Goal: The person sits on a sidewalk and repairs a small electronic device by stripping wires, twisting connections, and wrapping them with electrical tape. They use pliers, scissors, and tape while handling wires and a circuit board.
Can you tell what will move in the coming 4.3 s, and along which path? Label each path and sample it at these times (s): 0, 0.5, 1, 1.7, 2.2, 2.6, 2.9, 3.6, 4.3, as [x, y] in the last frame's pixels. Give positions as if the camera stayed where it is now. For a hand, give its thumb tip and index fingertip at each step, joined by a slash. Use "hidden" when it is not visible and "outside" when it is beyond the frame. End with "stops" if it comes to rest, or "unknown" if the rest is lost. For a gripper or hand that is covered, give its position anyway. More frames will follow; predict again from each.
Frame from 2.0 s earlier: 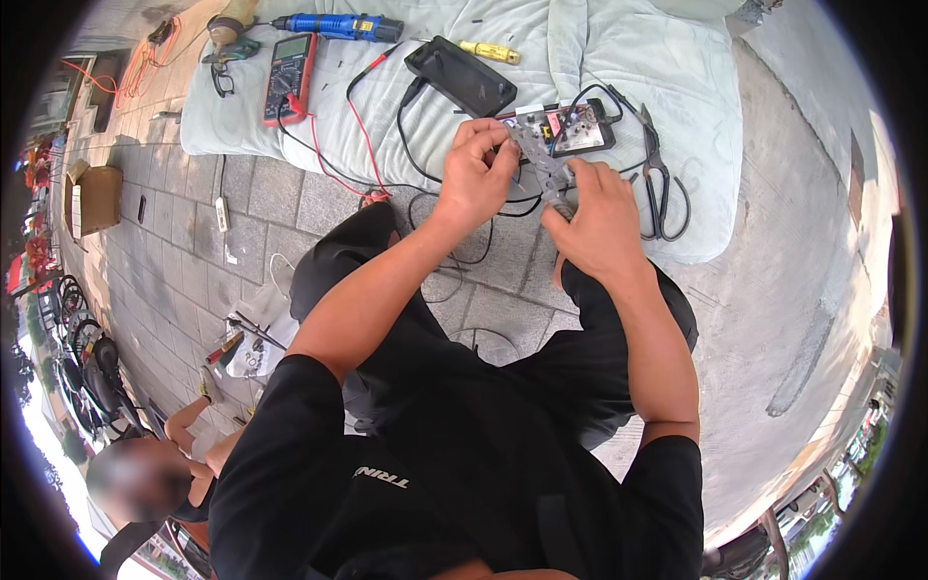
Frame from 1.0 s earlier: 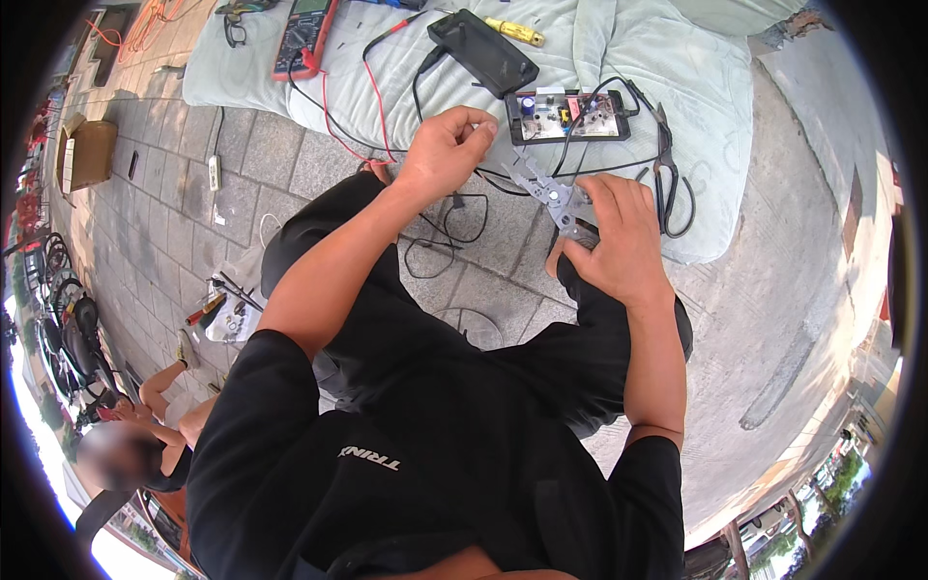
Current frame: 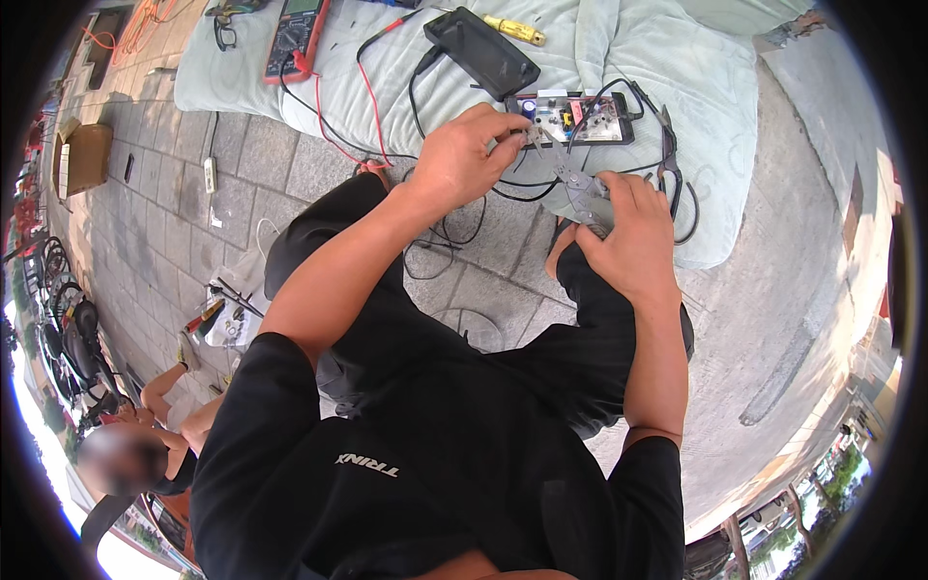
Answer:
metal wire stripper: [580, 191] [570, 170] [565, 164] [566, 162] [563, 166] [559, 164] [566, 162] [727, 165] [619, 207]
left hand: [519, 140]/[524, 125] [534, 134]/[527, 125] [531, 132]/[525, 128] [529, 130]/[525, 129] [531, 128]/[525, 121] [534, 126]/[520, 129] [539, 123]/[527, 125] [500, 128]/[497, 122] [540, 165]/[548, 155]
right hand: [592, 226]/[607, 177] [573, 201]/[595, 162] [566, 191]/[590, 154] [567, 191]/[591, 157] [560, 193]/[585, 159] [562, 193]/[584, 161] [565, 190]/[588, 158] [700, 164]/[702, 154] [594, 227]/[616, 202]

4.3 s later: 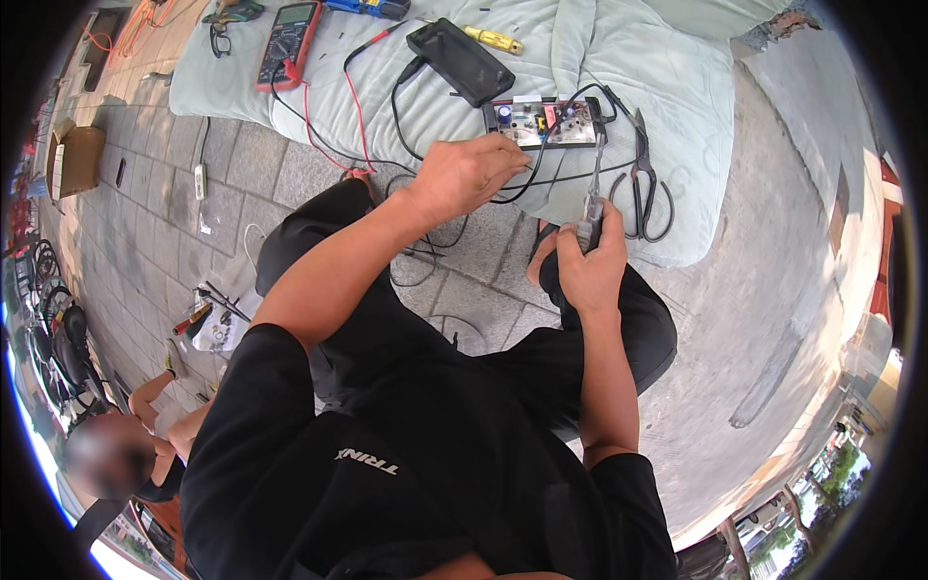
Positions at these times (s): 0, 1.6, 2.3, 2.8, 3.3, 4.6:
metal wire stripper: [593, 207] [525, 193] [517, 189] [516, 187] [525, 188] [694, 174]
black cable with thin wire ends: [510, 197] [497, 201] [493, 200] [491, 199] [499, 200] [512, 199]
left hand: [515, 169]/[522, 158] [507, 153]/[507, 142] [501, 149]/[500, 141] [501, 149]/[503, 139] [506, 145]/[508, 138] [473, 160]/[493, 161]
right hand: [569, 226]/[590, 202] [520, 223]/[546, 194] [513, 220]/[538, 193] [514, 218]/[538, 194] [526, 213]/[548, 187] [551, 170]/[558, 149]

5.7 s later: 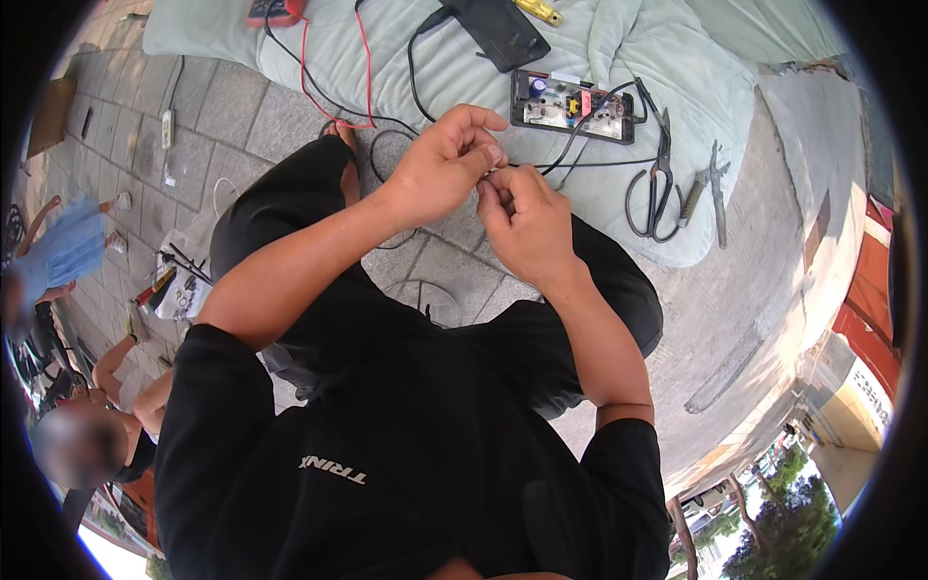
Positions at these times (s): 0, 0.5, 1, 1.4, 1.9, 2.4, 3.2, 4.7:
black cable with thin wire ends: [500, 167] [528, 172] [527, 176] [532, 172] [541, 170] [540, 167] [540, 166] [567, 141]
left hand: [495, 152]/[504, 128] [510, 172]/[523, 140] [516, 165]/[526, 161] [530, 154]/[530, 158] [535, 151]/[535, 153] [534, 149]/[535, 153] [537, 149]/[538, 154] [546, 146]/[552, 143]
right hand: [490, 187]/[499, 184] [535, 179]/[530, 159] [541, 167]/[542, 166] [552, 159]/[555, 147] [561, 151]/[563, 143] [558, 149]/[549, 152] [549, 148]/[542, 149] [572, 131]/[572, 147]

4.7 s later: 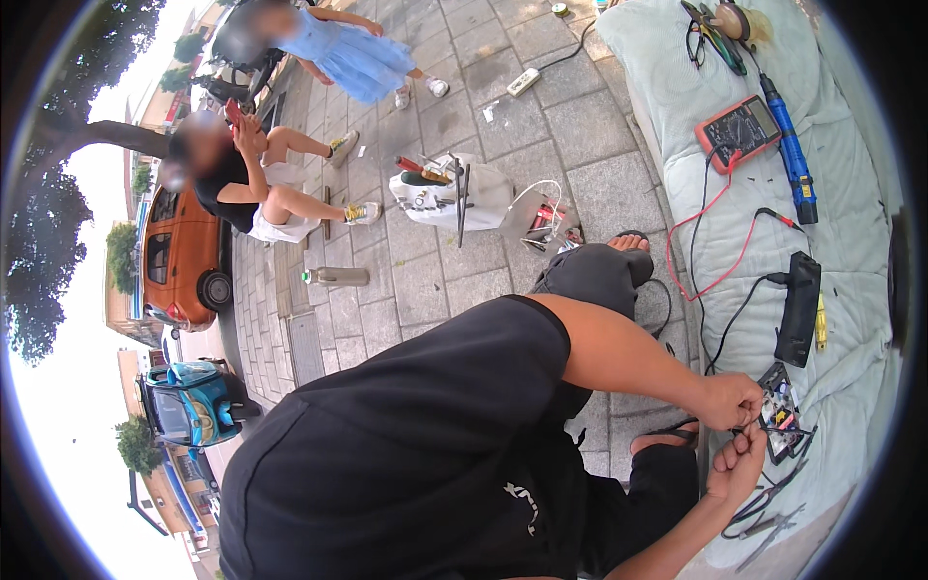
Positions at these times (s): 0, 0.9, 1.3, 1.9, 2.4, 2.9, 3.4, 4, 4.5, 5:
black cable with thin wire ends: [754, 428] [727, 426] [728, 428] [735, 426] [727, 422] [725, 421] [727, 424] stops
right hand: [761, 425]/[751, 433] [745, 428]/[755, 424] [749, 424]/[748, 425] [747, 440]/[758, 422] [745, 426]/[749, 425] [741, 429]/[744, 430] [743, 429]/[752, 429] [741, 435]/[755, 429] [746, 428]/[743, 431] [747, 430]/[755, 429]

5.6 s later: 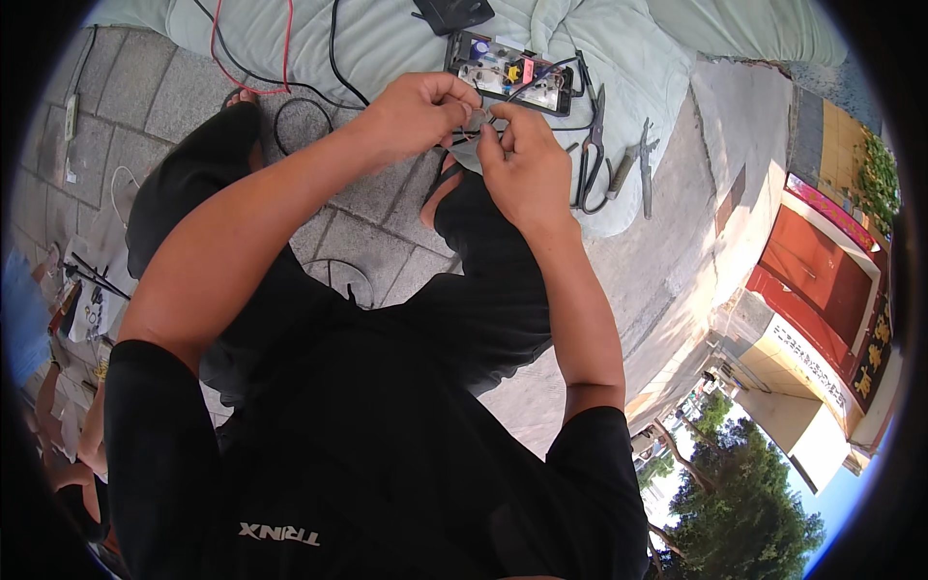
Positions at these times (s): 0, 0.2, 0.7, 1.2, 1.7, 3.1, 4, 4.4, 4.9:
right hand: [491, 127]/[495, 117] [486, 120]/[494, 112] [486, 125]/[497, 113] [487, 123]/[494, 105] [484, 120]/[489, 117] [503, 111]/[497, 119] [492, 113]/[484, 123] [498, 126]/[497, 108] [489, 114]/[477, 120]

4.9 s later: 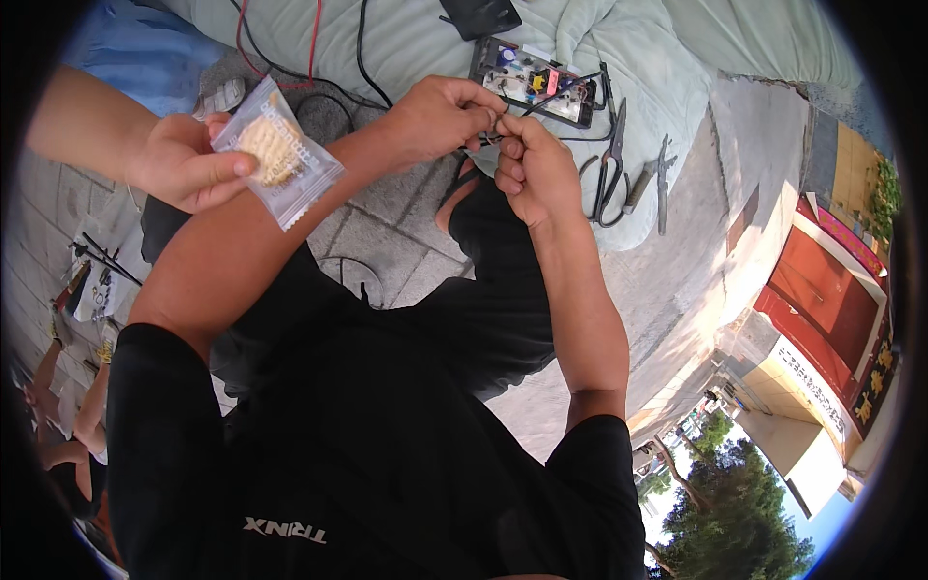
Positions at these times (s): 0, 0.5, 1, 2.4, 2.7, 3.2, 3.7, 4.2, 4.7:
right hand: [511, 120]/[499, 126] [521, 137]/[514, 121] [508, 119]/[500, 130] [509, 128]/[514, 125] [503, 116]/[501, 125] [510, 124]/[517, 112] [502, 116]/[490, 123] [504, 125]/[510, 119] [504, 117]/[501, 116]

